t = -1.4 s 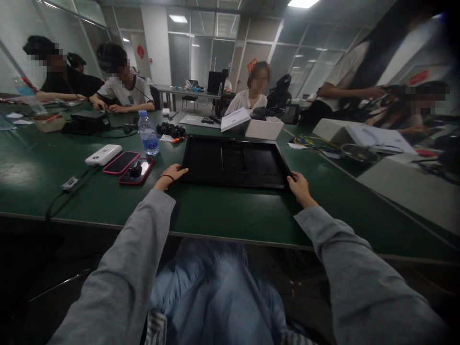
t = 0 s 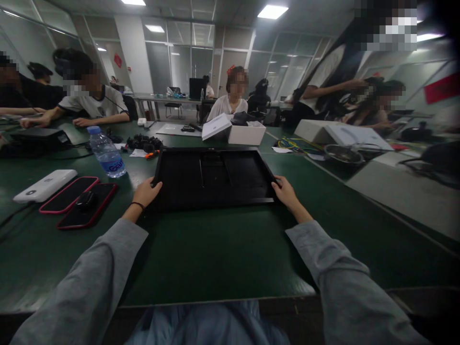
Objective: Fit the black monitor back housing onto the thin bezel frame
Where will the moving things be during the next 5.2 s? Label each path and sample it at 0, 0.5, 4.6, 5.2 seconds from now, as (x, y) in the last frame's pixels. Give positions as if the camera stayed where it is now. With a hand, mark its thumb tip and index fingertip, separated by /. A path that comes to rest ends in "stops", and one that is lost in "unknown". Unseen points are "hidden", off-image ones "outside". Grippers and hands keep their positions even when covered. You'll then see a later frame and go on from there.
black monitor back housing: (214, 176) (214, 177) (320, 178) (320, 178)
thin black monitor bezel frame: (214, 174) (214, 175) hidden (215, 162)
left hand: (161, 182)/(159, 180) (159, 180)/(158, 180) (155, 174)/(148, 167) (155, 173)/(155, 176)

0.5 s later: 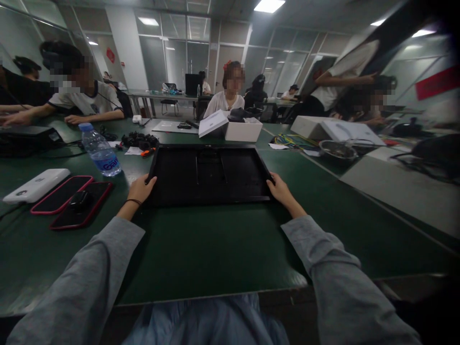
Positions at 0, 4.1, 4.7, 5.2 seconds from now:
black monitor back housing: (211, 173) (315, 173) stops
thin black monitor bezel frame: (211, 172) hidden (211, 159) (207, 156)
left hand: (155, 178)/(154, 178) (151, 172)/(144, 165) (151, 171)/(150, 174) (148, 170)/(147, 175)

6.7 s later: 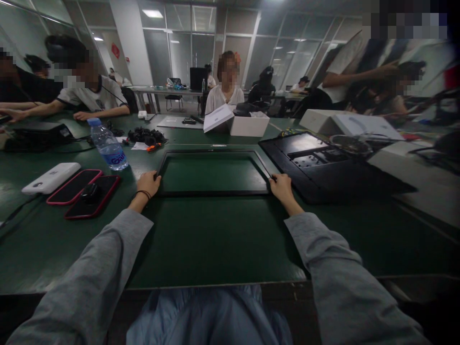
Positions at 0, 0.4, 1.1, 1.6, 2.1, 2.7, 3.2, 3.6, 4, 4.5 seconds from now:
black monitor back housing: (324, 168) (324, 168) (324, 168) (324, 168) (324, 168) (326, 168) (326, 163) (266, 159) (224, 156) (222, 161)
thin black monitor bezel frame: (214, 172) (220, 141) (214, 162) (215, 172) (215, 173) (215, 169) (214, 166) (210, 147) (220, 145) (220, 155)
left hand: (161, 175)/(160, 174) (155, 163)/(150, 155) (158, 172)/(158, 168) (161, 178)/(161, 176) (185, 195)/(183, 182) (182, 190)/(176, 186) (180, 186)/(174, 184) (176, 177)/(170, 175) (178, 178)/(172, 175) (184, 181)/(179, 177)
right hand: (271, 178)/(270, 175) (280, 168)/(282, 163) (274, 174)/(275, 170) (271, 179)/(273, 175) (273, 178)/(272, 175) (342, 192)/(378, 199) (325, 194)/(364, 197) unknown

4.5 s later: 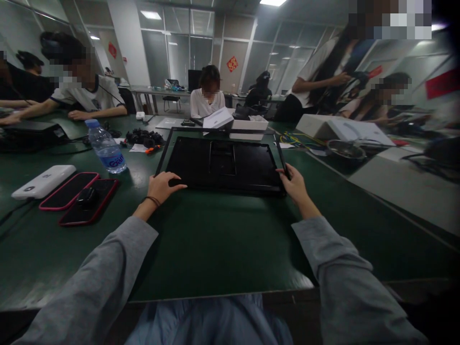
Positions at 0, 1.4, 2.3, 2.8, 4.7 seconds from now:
black monitor back housing: (223, 165) (220, 169) (218, 171) (218, 170) (213, 170)
thin black monitor bezel frame: (221, 159) (220, 167) (218, 169) (217, 168) (213, 168)
left hand: (185, 185)/(179, 181) (162, 175)/(160, 172) (162, 176)/(157, 176) (164, 175)/(159, 175) (159, 177)/(149, 171)
right hand: (278, 172)/(283, 163) (274, 179)/(276, 171) stops

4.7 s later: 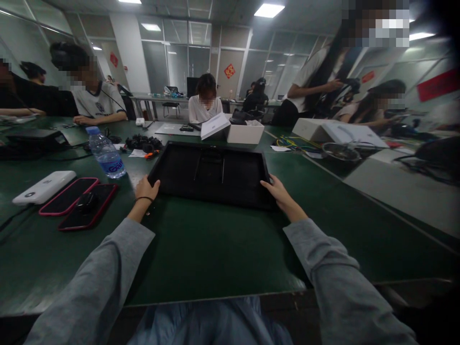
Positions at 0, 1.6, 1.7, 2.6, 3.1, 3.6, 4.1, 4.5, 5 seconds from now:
black monitor back housing: (210, 173) (321, 174) stops
thin black monitor bezel frame: (210, 172) hidden (331, 154) (214, 153) (211, 167) (211, 175) (211, 178) (217, 146) (216, 160)
left hand: (158, 181)/(148, 176) (161, 182)/(154, 178) (161, 182)/(154, 178) (149, 172)/(144, 165) (157, 179)/(155, 175) (159, 184)/(159, 182) (159, 184)/(159, 180) (153, 172)/(146, 161) (159, 178)/(155, 167)

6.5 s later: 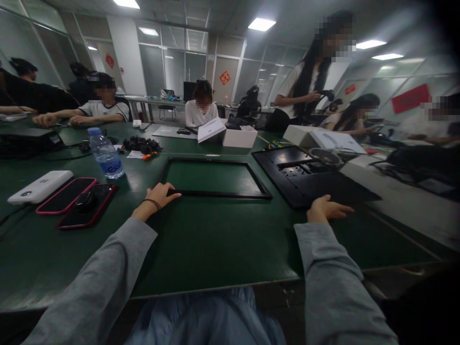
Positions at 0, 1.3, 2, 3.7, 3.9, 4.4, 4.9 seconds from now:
black monitor back housing: (309, 176) (217, 167) (218, 173) (218, 173) (218, 173) (217, 174) (212, 175)
thin black monitor bezel frame: (211, 176) (215, 161) (218, 167) (217, 173) (217, 173) (216, 172) (212, 173)
left hand: (179, 193)/(173, 191) (178, 184)/(171, 182) (182, 188)/(179, 186) (164, 180)/(160, 175) (166, 182)/(162, 176) (163, 182)/(161, 177) (159, 183)/(154, 181)
right hand: (302, 188)/(316, 175) (263, 180)/(266, 175) (271, 180)/(271, 172) unknown

